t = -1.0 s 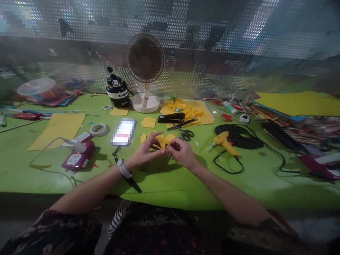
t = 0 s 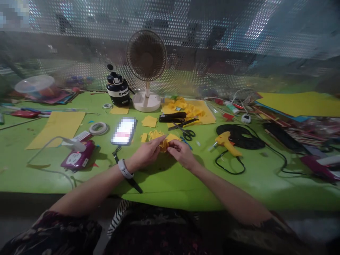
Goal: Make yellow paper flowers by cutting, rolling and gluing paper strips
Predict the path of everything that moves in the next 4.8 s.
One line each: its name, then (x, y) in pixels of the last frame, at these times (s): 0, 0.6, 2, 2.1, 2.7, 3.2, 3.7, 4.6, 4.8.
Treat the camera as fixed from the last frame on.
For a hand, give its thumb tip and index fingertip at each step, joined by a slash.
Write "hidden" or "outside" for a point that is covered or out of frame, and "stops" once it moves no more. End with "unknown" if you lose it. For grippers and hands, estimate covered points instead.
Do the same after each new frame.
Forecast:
left hand: (159, 147)/(167, 135) (162, 145)/(165, 141) (160, 142)/(162, 138) (161, 142)/(163, 138) (162, 145)/(164, 141) (163, 146)/(164, 141) (164, 146)/(166, 145) (159, 135)/(162, 141) (161, 137)/(164, 143)
right hand: (166, 149)/(166, 149) (165, 146)/(168, 149) (167, 144)/(169, 144) (168, 144)/(169, 145) (167, 148)/(169, 147) (171, 144)/(166, 140) (169, 147)/(163, 142) (167, 148)/(162, 135) (168, 147)/(164, 135)

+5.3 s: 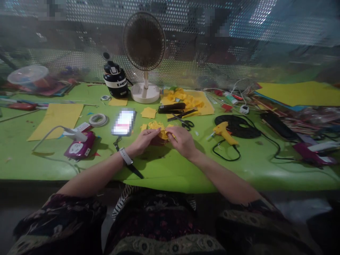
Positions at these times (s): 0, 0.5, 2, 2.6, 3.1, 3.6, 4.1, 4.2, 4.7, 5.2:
left hand: (162, 129)/(164, 136) (161, 128)/(163, 135) (162, 127)/(164, 133) (162, 129)/(164, 134) (162, 129)/(165, 135) (164, 132)/(166, 138) (161, 129)/(163, 126) (161, 131)/(164, 124) (162, 134)/(165, 130) (161, 136)/(165, 133)

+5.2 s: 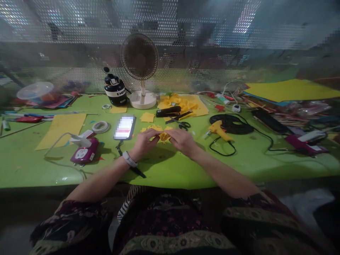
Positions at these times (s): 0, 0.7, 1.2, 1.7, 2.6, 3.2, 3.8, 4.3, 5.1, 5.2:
yellow paper flower: (164, 137) (165, 136) (164, 135) (163, 134) (164, 134) (164, 135) (164, 137) (167, 131) (158, 127) (161, 127)
left hand: (160, 137)/(164, 134) (161, 137)/(163, 134) (158, 145)/(165, 129) (162, 140)/(161, 125) (161, 135)/(161, 128) (165, 140)/(165, 132) (165, 142)/(166, 134) (146, 127)/(145, 124) (145, 132)/(145, 131) (145, 132)/(145, 132)
right hand: (168, 137)/(162, 134) (168, 136)/(163, 135) (164, 150)/(158, 131) (166, 140)/(159, 136) (168, 134)/(166, 135) (166, 136)/(166, 138) (166, 137)/(166, 140) (172, 130)/(171, 130) (163, 126)/(161, 125) (165, 125)/(164, 122)

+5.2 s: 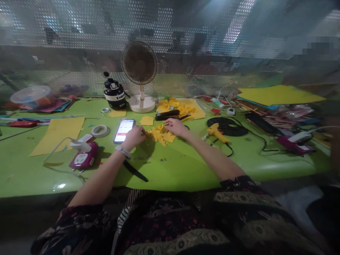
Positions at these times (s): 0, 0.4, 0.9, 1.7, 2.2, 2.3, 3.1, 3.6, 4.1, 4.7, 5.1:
black-handled scissors: (181, 125) (181, 125) (181, 125) (183, 127) (180, 119) (179, 119) (173, 126) (172, 127) (172, 128) (170, 129) (168, 134)
small yellow paper strip: (146, 132) (149, 131) (153, 131) (153, 129) (154, 128) (154, 128) (159, 131) (162, 135) (162, 135) (156, 132) (152, 124)
left hand: (145, 135)/(145, 135) (149, 132)/(149, 131) (154, 131)/(156, 129) (158, 130)/(154, 128) (158, 130)/(155, 125) (159, 130)/(156, 125) (162, 135)/(160, 125) (161, 135)/(159, 136) (161, 135)/(160, 137) (156, 127)/(154, 130) (150, 122)/(149, 125)
right hand: (165, 128)/(163, 125) (182, 129)/(183, 128) (183, 130)/(185, 128) (187, 132)/(189, 134) (176, 129)/(179, 125) (170, 132)/(174, 127) (165, 136)/(170, 130) (165, 137)/(170, 131) (165, 137)/(170, 131) (164, 140)/(169, 135) (164, 140)/(167, 139)

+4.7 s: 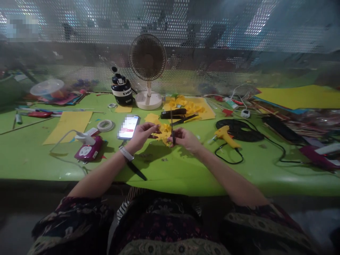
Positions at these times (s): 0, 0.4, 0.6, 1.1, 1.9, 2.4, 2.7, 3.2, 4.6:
black-handled scissors: (172, 130) (170, 135) (171, 134) (169, 136) stops
small yellow paper strip: (159, 131) (155, 123) (155, 123) (156, 124) (156, 126) stops
left hand: (159, 126)/(157, 129) (153, 121)/(152, 123) (153, 121)/(151, 124) (154, 123)/(152, 125) (155, 124)/(152, 126) (154, 124)/(152, 126) (154, 124)/(152, 125) (154, 123)/(151, 125) (156, 126)/(155, 128)
right hand: (166, 140)/(172, 135) (166, 141)/(170, 139) (166, 141)/(171, 140) (165, 144)/(170, 141) stops

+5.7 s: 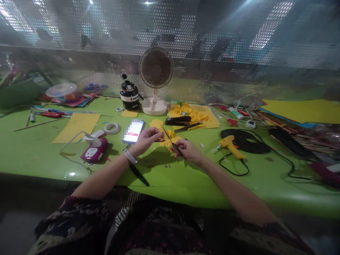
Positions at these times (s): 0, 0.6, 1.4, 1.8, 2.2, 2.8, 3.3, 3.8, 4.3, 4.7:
black-handled scissors: (173, 144) (172, 143) (171, 146) (171, 146) (175, 141) (177, 135) (175, 137) (177, 134) (179, 134) (173, 141)
small yellow paper strip: (164, 135) (164, 136) (163, 140) (161, 138) (158, 140) (159, 129) (166, 143) (165, 139) (168, 138) (165, 135)
left hand: (164, 134)/(161, 136) (163, 134)/(161, 134) (157, 128)/(166, 131) (160, 132)/(166, 132) (156, 140)/(161, 133) (157, 135)/(163, 129) (165, 138)/(169, 130) (166, 137)/(168, 131) (168, 139)/(168, 140) (163, 133)/(162, 133)
right hand: (168, 150)/(174, 149) (167, 149)/(174, 149) (165, 150)/(173, 153) (166, 149)/(173, 152) (172, 144)/(176, 148) (171, 144)/(176, 142) (172, 146)/(180, 130) (173, 143)/(182, 125) (173, 141)/(178, 132) (170, 148)/(171, 145)

